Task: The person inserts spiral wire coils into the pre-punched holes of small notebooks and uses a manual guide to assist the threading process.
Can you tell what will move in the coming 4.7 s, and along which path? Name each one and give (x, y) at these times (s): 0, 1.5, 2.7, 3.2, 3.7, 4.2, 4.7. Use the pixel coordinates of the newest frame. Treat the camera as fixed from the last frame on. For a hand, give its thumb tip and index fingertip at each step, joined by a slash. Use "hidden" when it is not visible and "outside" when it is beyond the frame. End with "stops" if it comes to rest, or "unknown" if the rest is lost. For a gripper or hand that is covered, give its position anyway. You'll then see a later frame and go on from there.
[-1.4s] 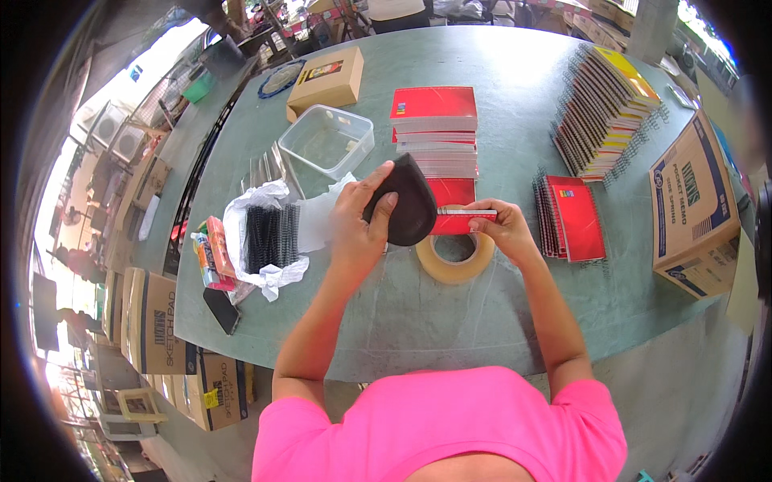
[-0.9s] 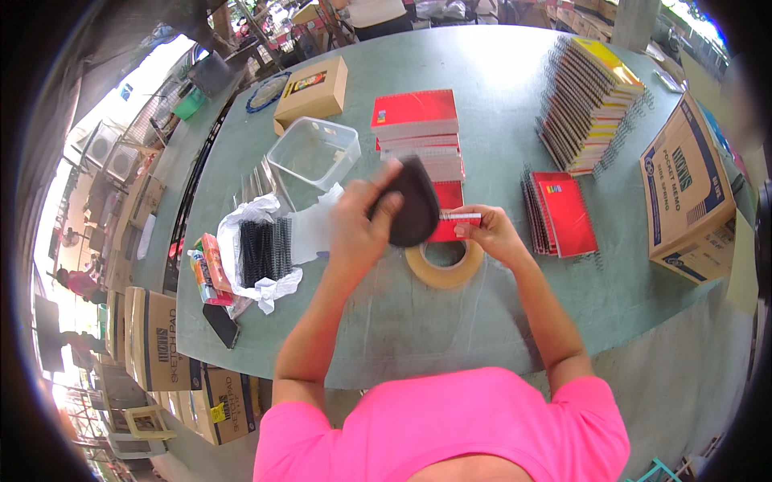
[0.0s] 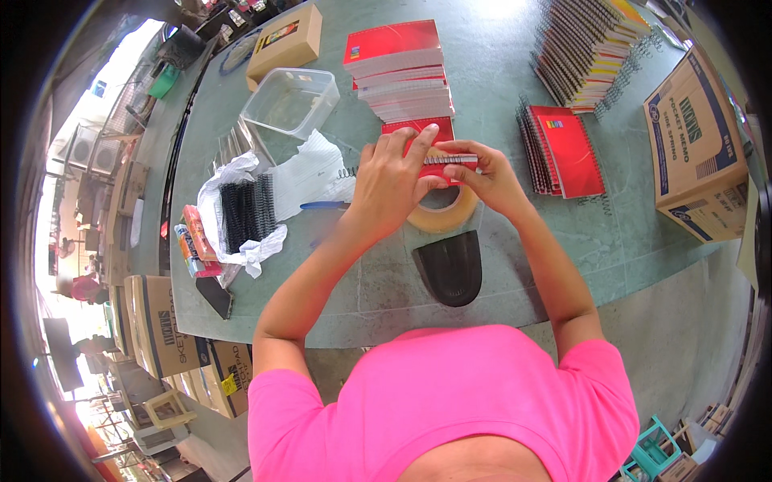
small red notebook: (437, 167) (439, 167) (398, 176) (398, 160) (563, 149) (566, 141) (569, 140)
small red notebook: (422, 128) (422, 128) (422, 128) (422, 128) (422, 128) (422, 128) (407, 136)
black spiral wire coil: (428, 160) (433, 155) (401, 168) (403, 157) (546, 150) (546, 144) (546, 144)
left hand: (436, 175)/(433, 136) (428, 165)/(425, 143) (465, 169)/(466, 164) (485, 180)/(488, 160) (498, 189)/(500, 176) (396, 127)/(393, 121) (407, 155)/(389, 126)
right hand: (447, 169)/(442, 146) (456, 161)/(448, 146) (459, 171)/(456, 166) (480, 174)/(467, 145) (579, 196)/(569, 169) (576, 183)/(567, 155) (455, 206)/(446, 187)

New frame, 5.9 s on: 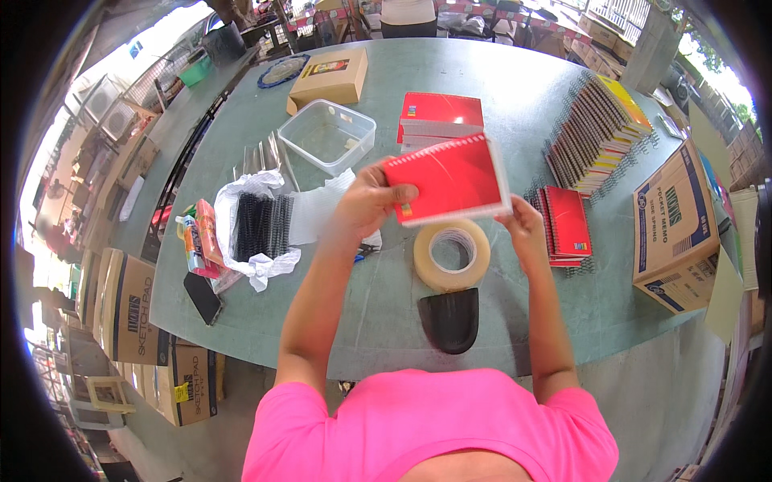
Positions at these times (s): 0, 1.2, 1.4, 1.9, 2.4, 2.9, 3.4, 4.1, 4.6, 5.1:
small red notebook: (446, 181) (467, 227) (454, 236) (412, 253) (435, 269) (459, 264) (433, 210) (416, 226) (420, 227) (430, 219)
black spiral wire coil: hidden hidden hidden hidden hidden (285, 186) (345, 181) (381, 205) (387, 224) (387, 218)
left hand: (416, 198)/(420, 177) (453, 239)/(448, 222) (449, 252)/(448, 236) (324, 202)/(317, 205) (281, 206)/(273, 205) (288, 191)/(281, 179) (345, 191)/(344, 186) (401, 215)/(395, 209) (402, 227)/(395, 206) (397, 229)/(390, 223)
right hand: (492, 222)/(488, 204) (461, 242)/(464, 232) (463, 244)/(463, 224) (444, 241)/(445, 236) (451, 265)/(451, 257) (465, 246)/(461, 244) (448, 208)/(444, 199) (437, 219)/(422, 208) (428, 223)/(422, 218) (417, 218)/(419, 210)

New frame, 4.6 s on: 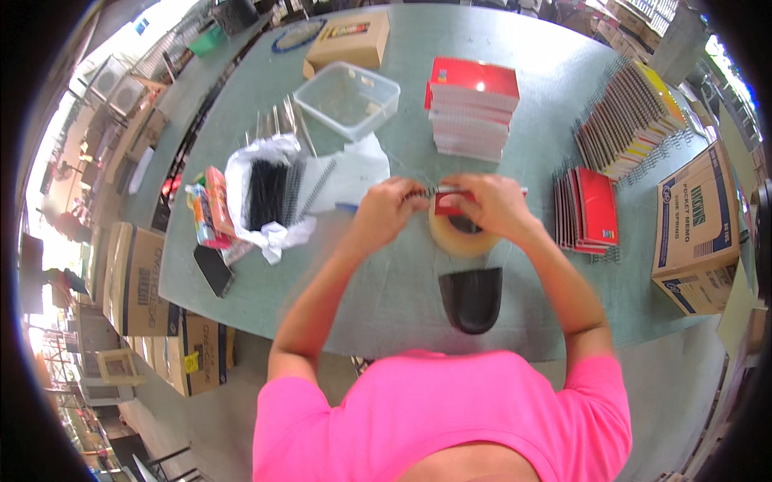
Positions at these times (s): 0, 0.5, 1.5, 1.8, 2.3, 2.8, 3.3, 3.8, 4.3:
black rubber guide pad: (472, 299) (472, 299) (438, 218) (451, 247) (471, 228) (474, 271) (459, 290) stops
small red notebook: (460, 201) (462, 195) (475, 191) (463, 202) (472, 194) (458, 200) (477, 209) (440, 197) (484, 167)
black spiral wire coil: (413, 193) (412, 186) (409, 163) (417, 185) (445, 177) (454, 185) (473, 198) (449, 186) (498, 163)
left hand: (428, 196)/(421, 174) (422, 199)/(415, 191) (424, 207)/(430, 176) (434, 227)/(452, 203) (456, 202)/(474, 177) (473, 254)/(486, 234) (486, 208)/(489, 193) (509, 215)/(515, 208) (483, 201)/(480, 186)
right hand: (456, 193)/(449, 188) (444, 188)/(447, 179) (493, 195)/(488, 187) (490, 202)/(484, 194) (488, 209)/(485, 195) (488, 211)/(482, 195) (494, 217)/(488, 207) (497, 218)/(492, 209) (533, 200)/(546, 178)

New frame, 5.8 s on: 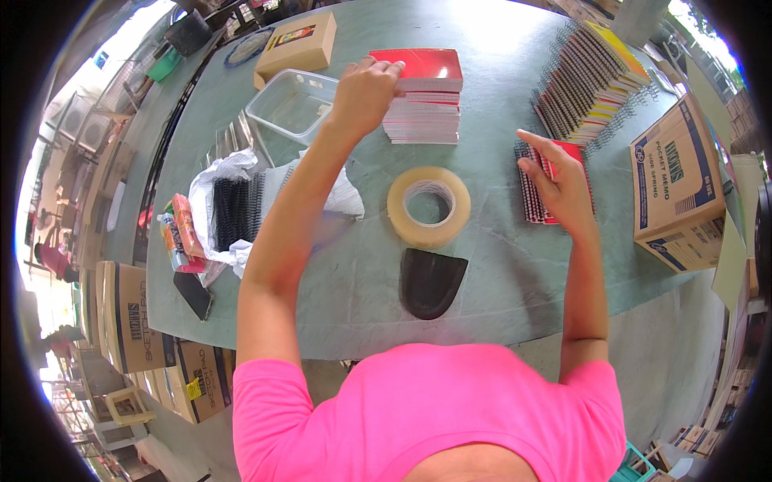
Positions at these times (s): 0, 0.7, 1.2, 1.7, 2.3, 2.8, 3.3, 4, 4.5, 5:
black rubber guide pad: (431, 282) (431, 282) (431, 282) (431, 282) (431, 282) (431, 282) (400, 239) (399, 172) (428, 170) (455, 267)
small red notebook: (417, 64) (426, 172) (409, 186) (408, 192) (410, 191) (413, 194) (430, 186) (442, 189) (457, 190) (447, 196)
black spiral wire coil: hidden (301, 160) (352, 182) (370, 184) (379, 185) (357, 181) (361, 176) (426, 178) (411, 185) (394, 192)
left hand: (394, 86)/(397, 71) (312, 164)/(307, 163) (366, 189)/(363, 179) (381, 190)/(369, 179) (392, 201)/(380, 186) (422, 253)/(411, 229) (381, 222)/(383, 185) (394, 176)/(393, 145) (414, 164)/(416, 132) (448, 219)/(449, 198)
right hand: (520, 165)/(520, 136) (439, 178)/(439, 171) (411, 178)/(406, 168) (419, 184)/(399, 176) (412, 183)/(401, 172) (410, 176)/(408, 168) (457, 187)/(451, 175) (453, 191)/(448, 178) (450, 196)/(440, 182) (454, 198)/(449, 183)

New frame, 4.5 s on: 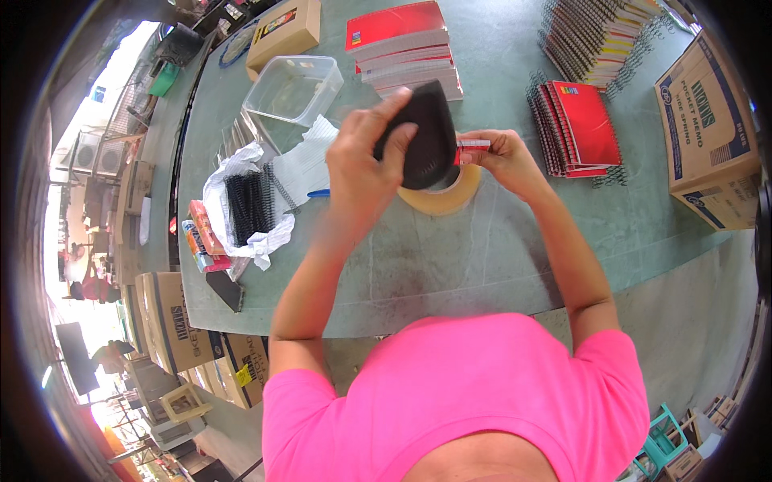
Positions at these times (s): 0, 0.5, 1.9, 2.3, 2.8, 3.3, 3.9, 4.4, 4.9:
black rubber guide pad: (422, 135) (472, 234) stops
small red notebook: (467, 149) (454, 158) (425, 157) (439, 155) (460, 153) (454, 154) (440, 155) (409, 162) (436, 177)
black spiral wire coil: (415, 150) (398, 161) (400, 157) (372, 179) (440, 144) (419, 145) (425, 145) (411, 149) (410, 174)
left hand: (406, 130)/(401, 96) (459, 183)/(456, 160) unknown
right hand: (460, 157)/(448, 143) (464, 159)/(456, 143) (455, 155)/(449, 145) (458, 153)/(455, 142) (476, 143)/(471, 133) (471, 144)/(460, 134) (472, 154)/(466, 151) (474, 162)/(469, 155) (468, 175)/(467, 166)

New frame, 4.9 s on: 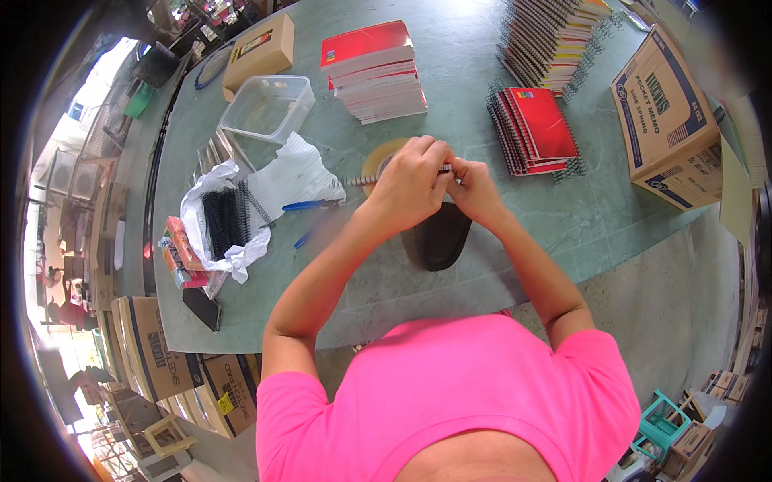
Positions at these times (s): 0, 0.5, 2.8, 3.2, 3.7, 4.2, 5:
black rubber guide pad: (442, 237) (442, 237) (442, 237) (442, 237) (442, 237) (442, 237) (322, 161)
small red notebook: (404, 180) (519, 72) (542, 119) stops
small red notebook: (364, 42) (364, 42) (398, 156) (397, 160) (401, 158) (404, 161) (416, 158)
black spiral wire coil: (380, 180) (506, 66) (521, 124) stops
black spiral wire coil: hidden hidden (343, 172) (346, 160) (349, 164) (330, 168) (379, 152)
left hand: (441, 174)/(443, 163) (444, 149)/(440, 115) (358, 167)/(353, 166) (356, 165)/(345, 157) (360, 171)/(351, 158) (402, 198)/(392, 187) (333, 179)/(322, 143)
right hand: (434, 178)/(432, 170) (533, 122)/(528, 91) (389, 151)/(381, 138) (393, 152)/(383, 148) (373, 157)/(375, 150) (373, 159)/(373, 148) (431, 154)/(424, 145)

